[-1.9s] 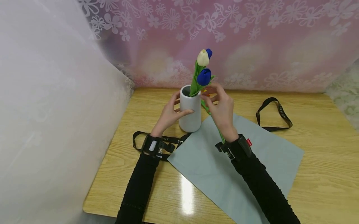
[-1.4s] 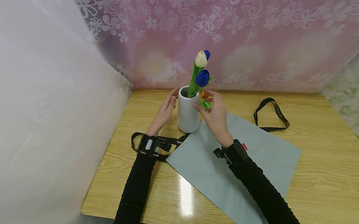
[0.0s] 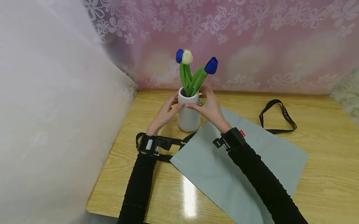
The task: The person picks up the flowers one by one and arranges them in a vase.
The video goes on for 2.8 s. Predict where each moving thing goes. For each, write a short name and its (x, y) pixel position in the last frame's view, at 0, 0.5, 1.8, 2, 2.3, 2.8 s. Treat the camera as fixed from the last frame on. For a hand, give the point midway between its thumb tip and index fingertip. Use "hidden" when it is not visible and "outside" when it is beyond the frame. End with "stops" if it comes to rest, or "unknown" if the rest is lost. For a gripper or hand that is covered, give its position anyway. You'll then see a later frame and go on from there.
right hand: (194, 96) (198, 93) (196, 98) (197, 98) (197, 98) (222, 90)

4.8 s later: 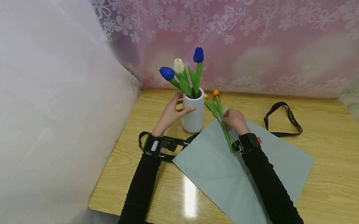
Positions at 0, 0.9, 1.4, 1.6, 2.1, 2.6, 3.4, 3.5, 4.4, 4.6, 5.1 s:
yellow and orange tulip: (222, 114) (222, 105) (223, 95) (225, 91) (233, 80) (247, 56) (221, 57) (216, 60) (204, 77) stops
right hand: (225, 119) (226, 108) (226, 101) (228, 98) (233, 89) (243, 64) (217, 65) (213, 69) (207, 87) (220, 81) (227, 87)

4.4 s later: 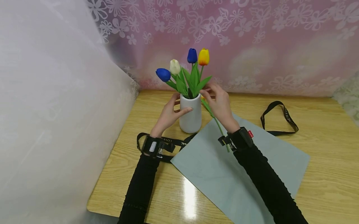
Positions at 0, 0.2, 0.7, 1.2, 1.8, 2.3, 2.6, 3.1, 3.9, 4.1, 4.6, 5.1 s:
cream and yellow tulip: (215, 118) (215, 118) (215, 118) (215, 118) (215, 118) (215, 119) (216, 118) (217, 110) (224, 88) (225, 84) (240, 70) (251, 43)
right hand: (203, 87) (216, 81) (223, 87) (219, 102) (218, 120) (218, 121) (219, 120) (219, 112) (225, 96) (226, 94) (233, 86) (235, 59)

